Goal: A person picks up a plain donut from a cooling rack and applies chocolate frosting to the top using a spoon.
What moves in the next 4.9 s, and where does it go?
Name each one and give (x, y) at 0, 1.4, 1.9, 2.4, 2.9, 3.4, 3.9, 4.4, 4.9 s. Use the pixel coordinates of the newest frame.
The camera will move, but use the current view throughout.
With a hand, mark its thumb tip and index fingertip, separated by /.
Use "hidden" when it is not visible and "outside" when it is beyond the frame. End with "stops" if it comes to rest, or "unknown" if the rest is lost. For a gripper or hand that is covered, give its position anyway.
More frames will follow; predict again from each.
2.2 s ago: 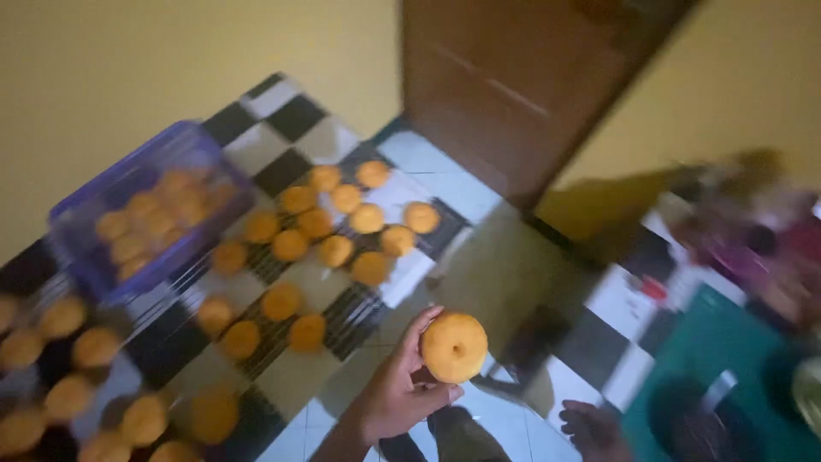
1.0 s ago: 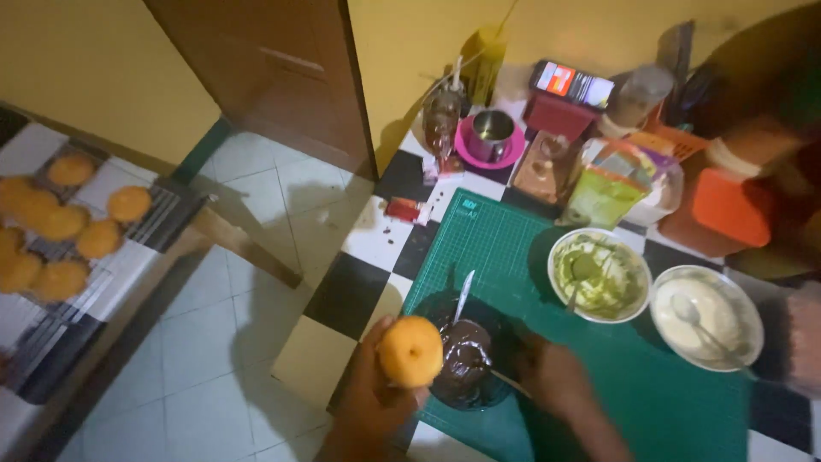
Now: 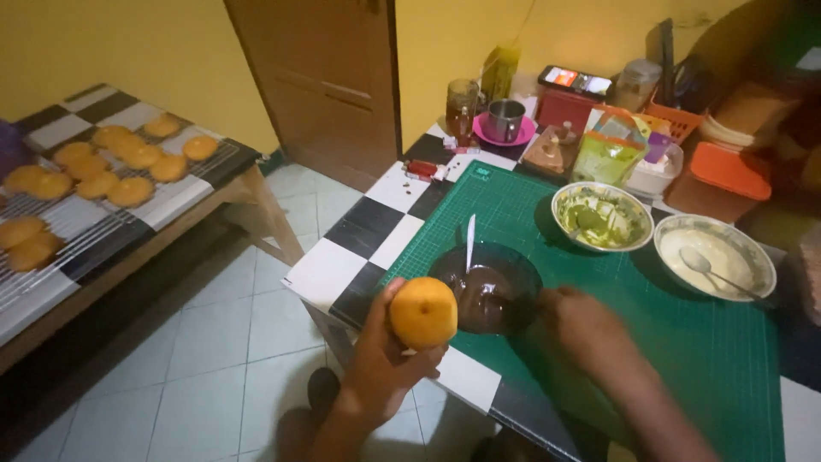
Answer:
round golden donut: (423, 313) (416, 280) (457, 295) (457, 300) (460, 306) (459, 309) (452, 311) (456, 315) (458, 325)
chocolate-coated metal spoon: (523, 305) (509, 315) (531, 281) (517, 292) (504, 317) (507, 305) (511, 317) (499, 334) (502, 343)
left hand: (442, 350)/(404, 282) (432, 316)/(398, 257) (467, 330)/(441, 265) (469, 336)/(450, 271) (471, 337)/(448, 273) (472, 349)/(449, 277) (468, 349)/(443, 279) (471, 358)/(445, 281) (469, 369)/(452, 293)
right hand: (547, 318)/(537, 319) (529, 314)/(522, 325) (563, 288)/(552, 300) (557, 314)/(542, 307) (547, 347)/(526, 331) (548, 336)/(533, 318) (552, 341)/(538, 330) (548, 360)/(527, 344) (554, 370)/(529, 351)

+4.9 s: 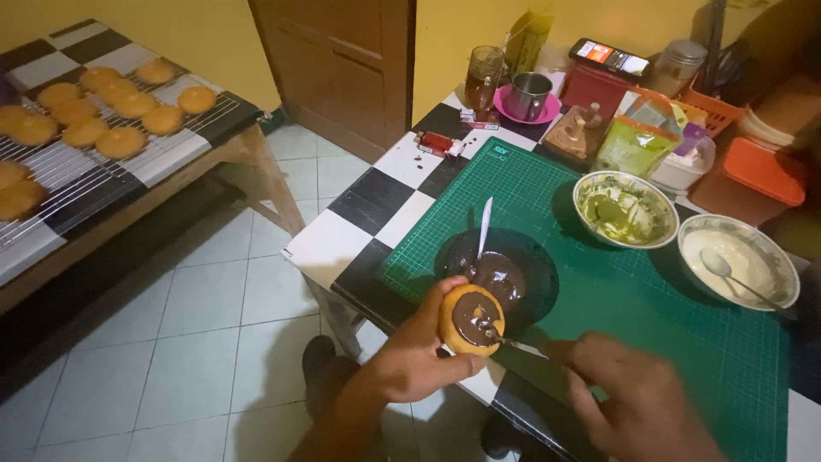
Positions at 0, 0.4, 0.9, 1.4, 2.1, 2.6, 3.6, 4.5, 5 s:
left hand: (481, 370)/(466, 286) (483, 371)/(465, 282) (487, 366)/(459, 280) (485, 363)/(453, 274) (489, 358)/(456, 276) (484, 360)/(458, 276) (485, 366)/(458, 288) (490, 360)/(450, 280) (490, 367)/(453, 275)
right hand: (569, 377)/(545, 355) (571, 372)/(548, 346) (574, 371)/(545, 349) (560, 376)/(537, 355) (565, 381)/(536, 352) (561, 379)/(534, 351) (572, 373)/(544, 350) (566, 371)/(543, 350) (558, 393)/(533, 366)

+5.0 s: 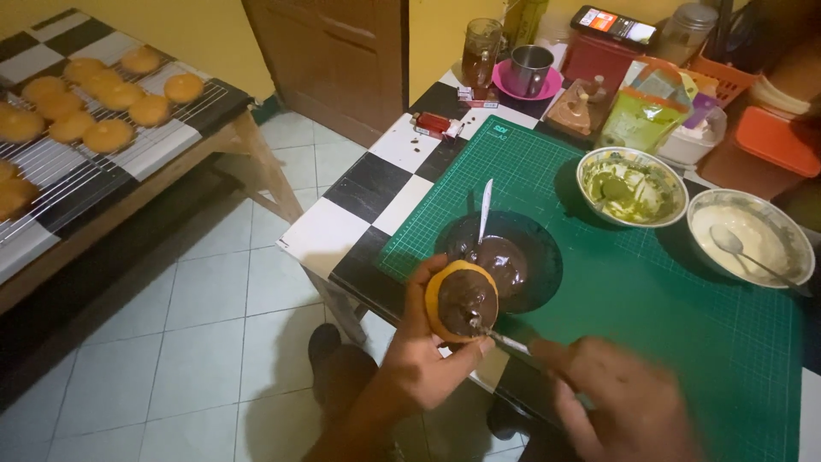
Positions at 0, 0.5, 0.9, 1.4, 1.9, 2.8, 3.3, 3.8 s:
chocolate-coated metal spoon: (502, 339) (511, 319) (505, 331) (508, 320) (515, 317) (503, 327) stops
left hand: (490, 355)/(450, 262) (489, 354)/(447, 269) (483, 352)/(441, 269) (480, 351)/(440, 269) (478, 356)/(445, 271) (486, 346)/(428, 263) (486, 346)/(430, 266) (481, 340)/(441, 263)
right hand: (561, 380)/(534, 353) (561, 361)/(535, 338) (559, 377)/(535, 345) (557, 365)/(533, 338) (562, 360)/(544, 340) (552, 373)/(531, 349) (552, 364)/(535, 340) (547, 372)/(533, 346)

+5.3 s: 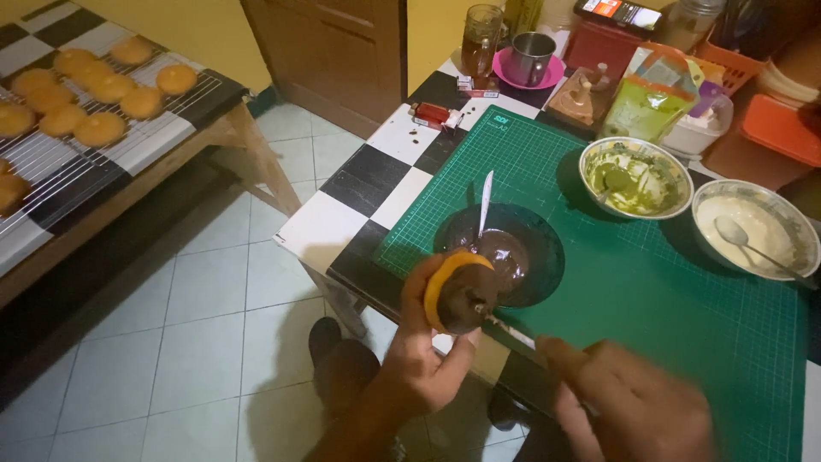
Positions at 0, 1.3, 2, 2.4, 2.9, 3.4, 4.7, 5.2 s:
chocolate-coated metal spoon: (507, 330) (527, 322) (527, 322) (524, 324) (521, 327) (522, 321) (524, 333) (513, 333)
left hand: (481, 338)/(445, 262) (488, 341)/(437, 270) (490, 346)/(434, 276) (478, 351)/(447, 265) (495, 342)/(434, 278) (484, 348)/(442, 269) (491, 345)/(436, 257) (498, 351)/(437, 264)
right hand: (557, 376)/(539, 352) (575, 361)/(556, 347) (583, 363)/(553, 356) (571, 367)/(552, 349) (574, 371)/(548, 354) (574, 363)/(551, 348) (575, 374)/(543, 361) (547, 382)/(534, 353)

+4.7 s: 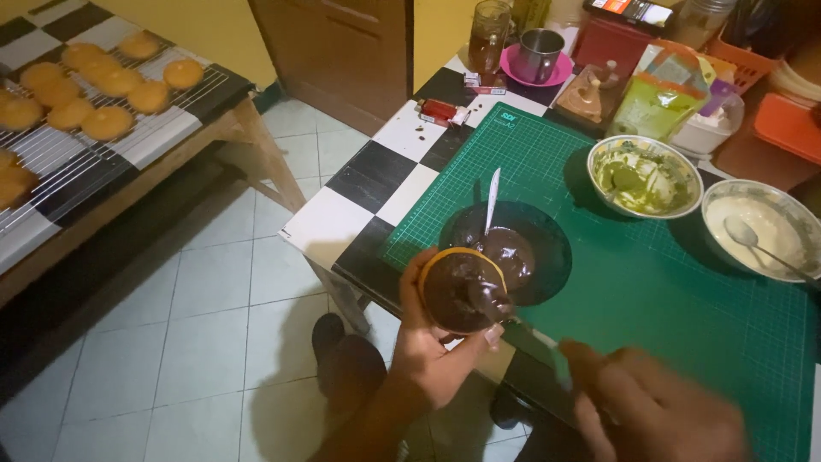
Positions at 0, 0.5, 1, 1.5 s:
round golden donut: (462, 291) (472, 297) stops
chocolate-coated metal spoon: (531, 331) (520, 331) (528, 322) (523, 348)
left hand: (496, 342)/(442, 253) (503, 349)/(443, 260) (510, 351)/(454, 265) (503, 355)/(450, 266)
right hand: (583, 373)/(550, 359) (554, 380)/(540, 351) (554, 363)/(565, 372) (584, 386)/(551, 369)

